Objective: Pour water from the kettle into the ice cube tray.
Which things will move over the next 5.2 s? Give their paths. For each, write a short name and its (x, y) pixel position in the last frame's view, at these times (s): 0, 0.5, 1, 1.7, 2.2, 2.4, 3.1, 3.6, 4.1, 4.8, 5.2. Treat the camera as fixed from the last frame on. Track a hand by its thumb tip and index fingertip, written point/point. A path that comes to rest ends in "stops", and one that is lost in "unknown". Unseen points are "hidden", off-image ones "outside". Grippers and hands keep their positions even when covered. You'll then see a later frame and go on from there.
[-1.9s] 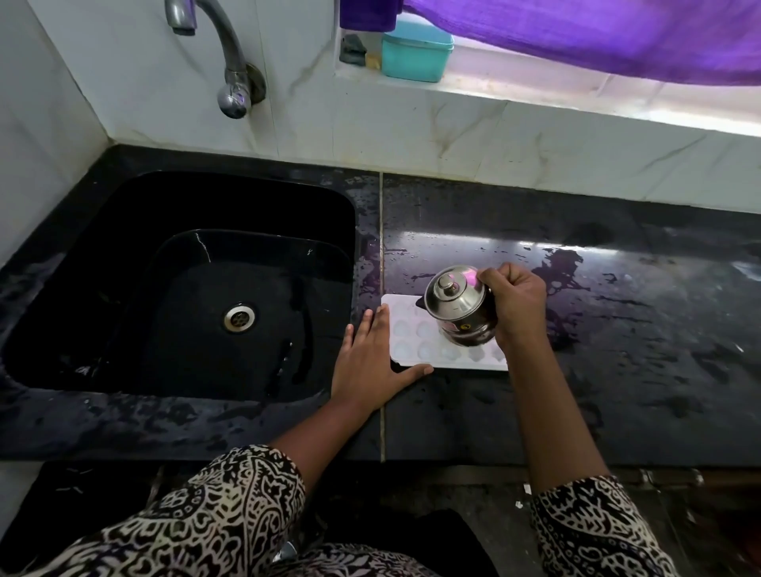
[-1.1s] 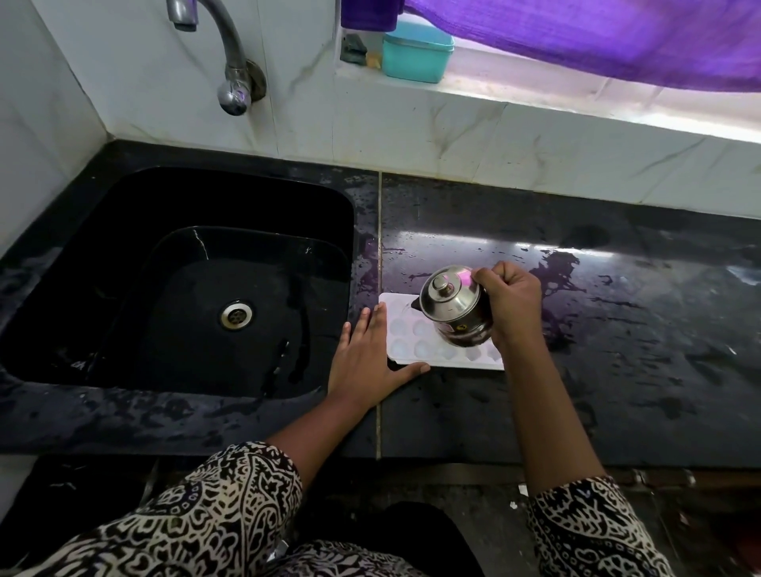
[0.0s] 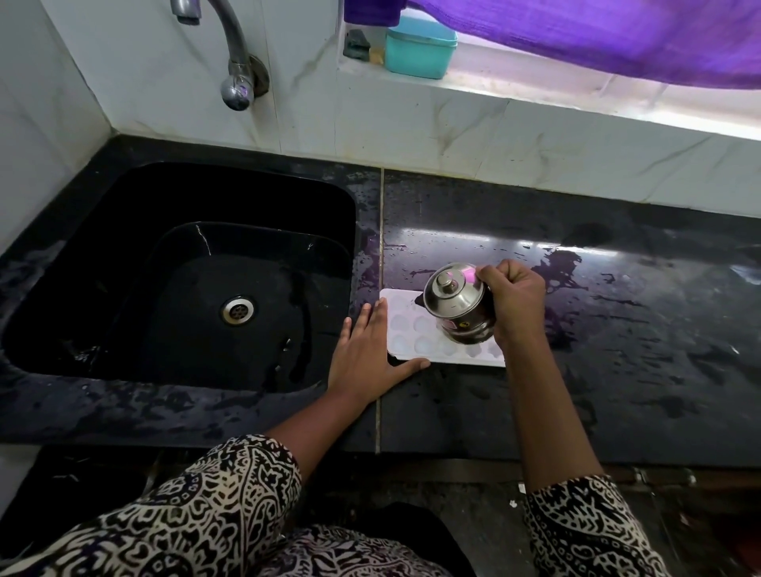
small steel kettle with lid: (459, 303) (472, 300) (464, 306) (483, 309) (487, 312) (485, 310) (485, 310) (488, 311) (488, 312) (501, 316) (502, 317)
right hand: (479, 270)/(490, 282) (499, 274)/(509, 278) (484, 273)/(499, 286) (504, 282)/(517, 292) (507, 280)/(520, 294) (505, 279)/(520, 294) (504, 277)/(517, 291) (506, 280)/(521, 296) (509, 283)/(526, 296) (523, 287)/(537, 299) (520, 285)/(532, 299)

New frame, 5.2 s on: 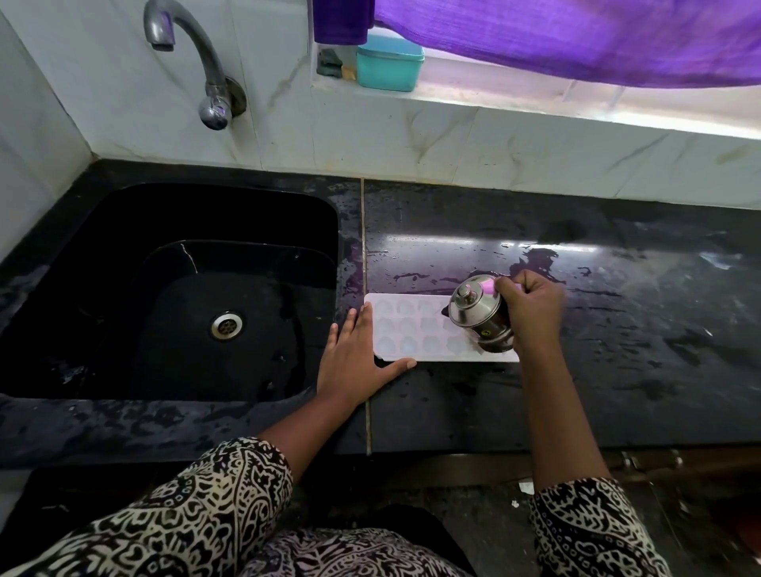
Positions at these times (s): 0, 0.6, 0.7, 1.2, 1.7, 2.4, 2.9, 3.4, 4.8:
small steel kettle with lid: (482, 312) (483, 313) (484, 314) (489, 312) (503, 309) (508, 306) (512, 304) stops
right hand: (497, 280)/(508, 292) (501, 281)/(515, 296) (501, 281)/(514, 294) (507, 281)/(523, 294) (527, 283)/(540, 291) (523, 276)/(541, 287) (524, 272)/(541, 284) stops

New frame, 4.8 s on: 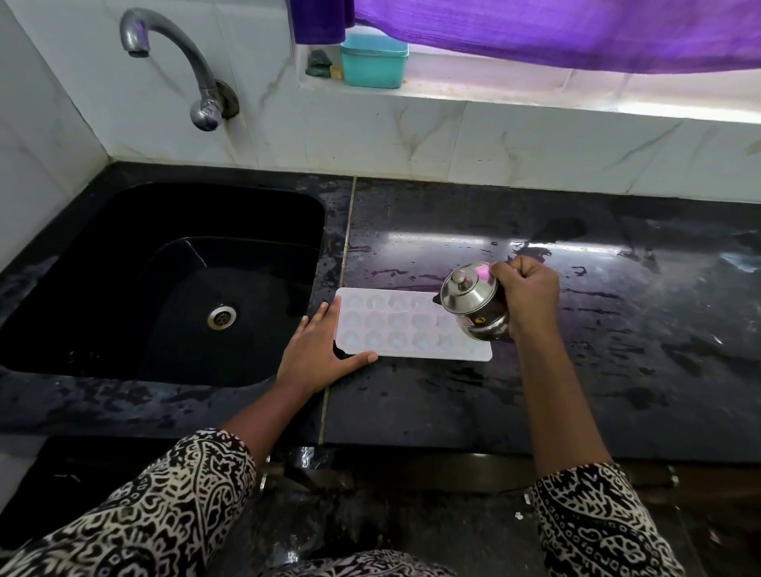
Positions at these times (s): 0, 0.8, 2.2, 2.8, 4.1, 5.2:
small steel kettle with lid: (474, 301) (498, 307) (502, 303) (509, 304) (528, 310) (435, 300)
right hand: (491, 266)/(505, 278) (518, 274)/(532, 285) (521, 270)/(536, 282) (532, 273)/(544, 285) (545, 277)/(562, 293) (449, 267)/(469, 277)

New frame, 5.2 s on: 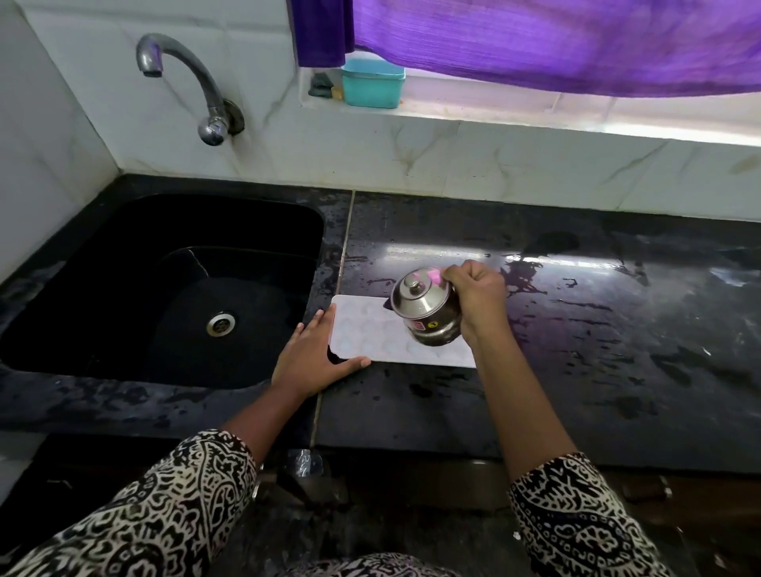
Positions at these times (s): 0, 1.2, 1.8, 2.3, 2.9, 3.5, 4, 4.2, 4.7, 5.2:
small steel kettle with lid: (426, 306) (387, 311) (389, 302) (387, 304) (412, 304) (412, 309) (415, 307) (416, 308) (422, 303) (415, 314)
right hand: (440, 274)/(458, 283) (390, 279)/(410, 289) (395, 269)/(412, 280) (393, 269)/(411, 279) (424, 272)/(441, 281) (420, 275)/(437, 286) (424, 274)/(440, 286) (424, 274)/(442, 288) (434, 268)/(452, 279) (422, 278)/(439, 291)

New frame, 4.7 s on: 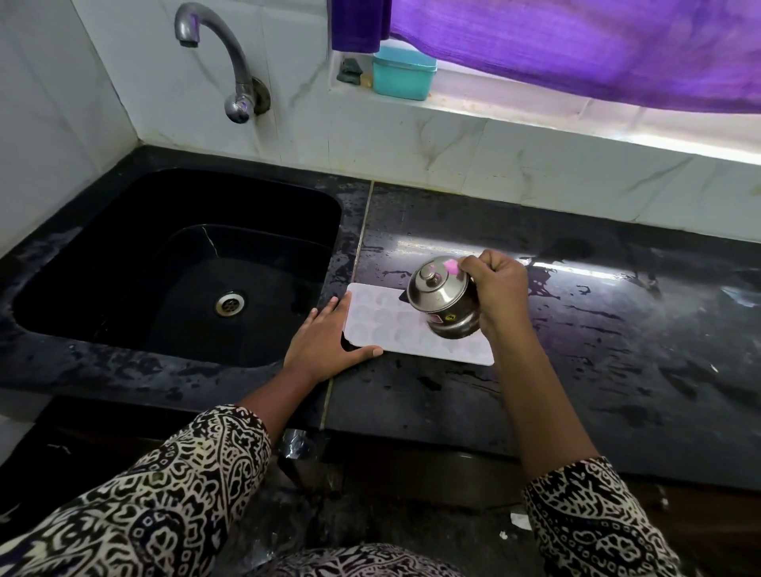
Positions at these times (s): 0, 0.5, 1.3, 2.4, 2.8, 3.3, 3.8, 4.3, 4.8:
small steel kettle with lid: (444, 296) (435, 307) (461, 310) (465, 310) (465, 306) (464, 306) (482, 314) stops
right hand: (457, 263)/(476, 275) (444, 272)/(462, 285) (476, 276)/(492, 290) (475, 277)/(492, 292) (476, 272)/(491, 287) (472, 271)/(491, 286) (496, 283)/(512, 296) stops

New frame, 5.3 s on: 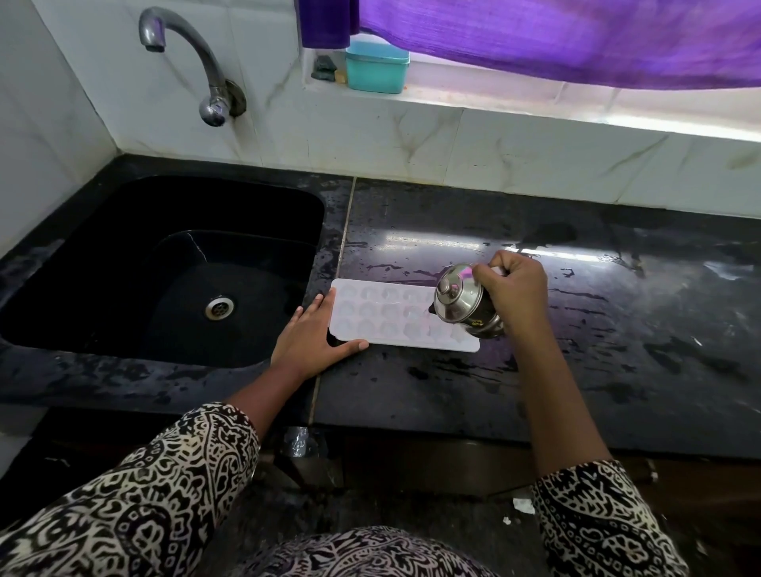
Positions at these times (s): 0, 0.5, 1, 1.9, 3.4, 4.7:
small steel kettle with lid: (466, 301) (474, 304) (489, 310) (493, 308) (462, 305) (512, 315)
right hand: (476, 265)/(487, 279) (483, 270)/(499, 282) (505, 278)/(520, 290) (503, 274)/(520, 290) (470, 270)/(488, 286) (525, 282)/(544, 299)

